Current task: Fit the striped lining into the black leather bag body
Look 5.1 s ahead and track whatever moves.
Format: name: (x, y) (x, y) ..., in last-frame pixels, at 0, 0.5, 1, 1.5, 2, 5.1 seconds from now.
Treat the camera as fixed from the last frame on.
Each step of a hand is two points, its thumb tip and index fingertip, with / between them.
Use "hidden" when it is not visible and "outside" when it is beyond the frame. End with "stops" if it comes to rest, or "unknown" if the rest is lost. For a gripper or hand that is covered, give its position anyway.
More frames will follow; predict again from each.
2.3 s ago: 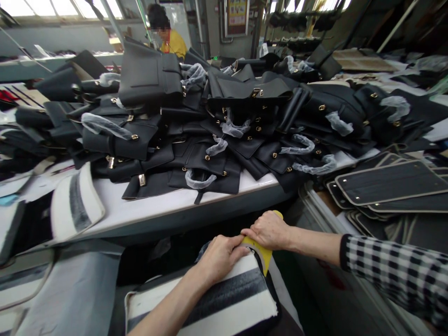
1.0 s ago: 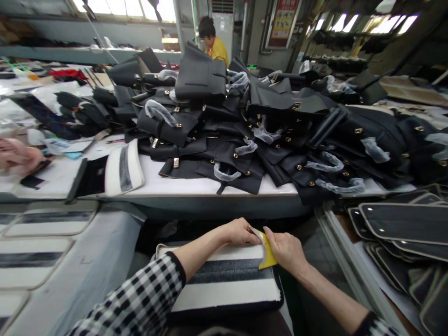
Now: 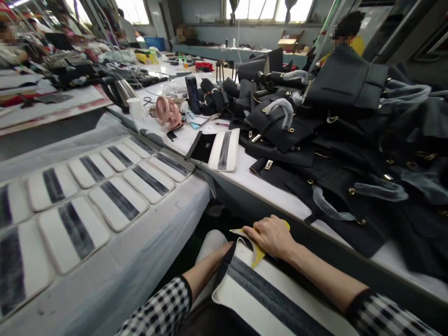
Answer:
yellow scraper tool: (260, 245) (251, 237) (254, 243) (260, 253) (263, 266) hidden
black bag body with white striped bottom: (283, 311) (266, 292) (271, 294) (276, 300) (283, 311) outside
right hand: (244, 227)/(257, 238) (231, 226)/(246, 229) (232, 232)/(247, 232) (237, 240)/(251, 244) (248, 245)/(261, 253) unknown

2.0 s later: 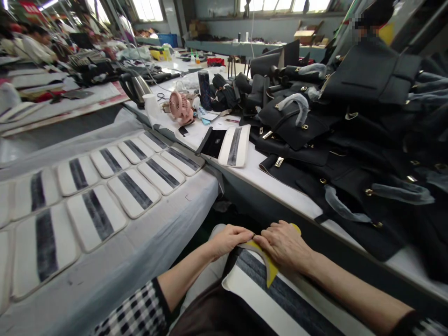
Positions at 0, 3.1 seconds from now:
black bag body with white striped bottom: (290, 303) outside
left hand: (254, 235)/(256, 242) (257, 250)/(265, 240)

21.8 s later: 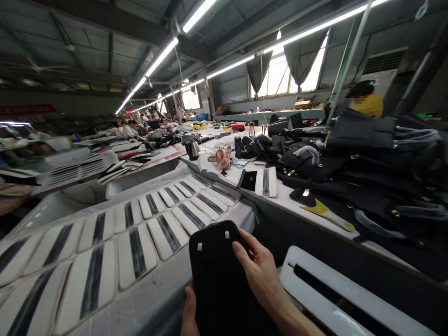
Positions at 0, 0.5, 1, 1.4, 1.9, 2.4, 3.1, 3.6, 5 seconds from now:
black base panel with metal studs: (224, 289) (240, 310) (244, 323) (249, 322) (277, 314) (285, 294) (277, 306) (277, 328) (282, 316)
left hand: (192, 280)/(208, 268) (218, 276)/(219, 273) (222, 279)/(220, 278) (226, 272)/(231, 284) (258, 271)/(257, 256) (263, 256)/(264, 248) (288, 248)/(291, 237) (273, 233)/(279, 233) (265, 263)/(266, 255)
right hand: (236, 240)/(236, 226) (254, 259)/(252, 260) (263, 287)/(258, 285) (268, 285)/(265, 277) (292, 277)/(293, 265) (292, 250)/(293, 242) (290, 257)/(283, 250) (296, 328)/(277, 319) (280, 240)/(283, 236)

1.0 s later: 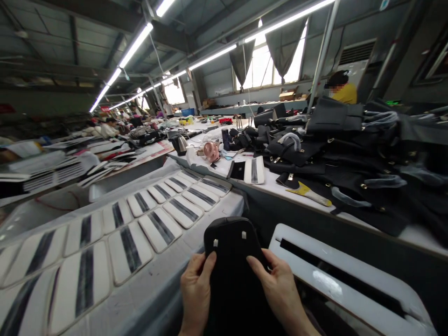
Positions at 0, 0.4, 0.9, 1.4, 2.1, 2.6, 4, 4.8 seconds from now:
black base panel with metal studs: (237, 287) (241, 286) (265, 277) (272, 260) (264, 270) (263, 284) (270, 278) (270, 265)
left hand: (215, 255)/(214, 256) (218, 248)/(224, 259) (247, 245)/(246, 232) (252, 232)/(252, 226) (273, 220)/(275, 213) (260, 210)/(266, 211) (254, 238)/(255, 232) (251, 237)/(248, 235)
right hand: (251, 255)/(248, 256) (256, 254)/(255, 250) (277, 245)/(279, 237) (277, 224)/(278, 217) (275, 229)/(269, 224) (279, 281)/(263, 277) (267, 217)/(270, 213) (286, 239)/(284, 247)

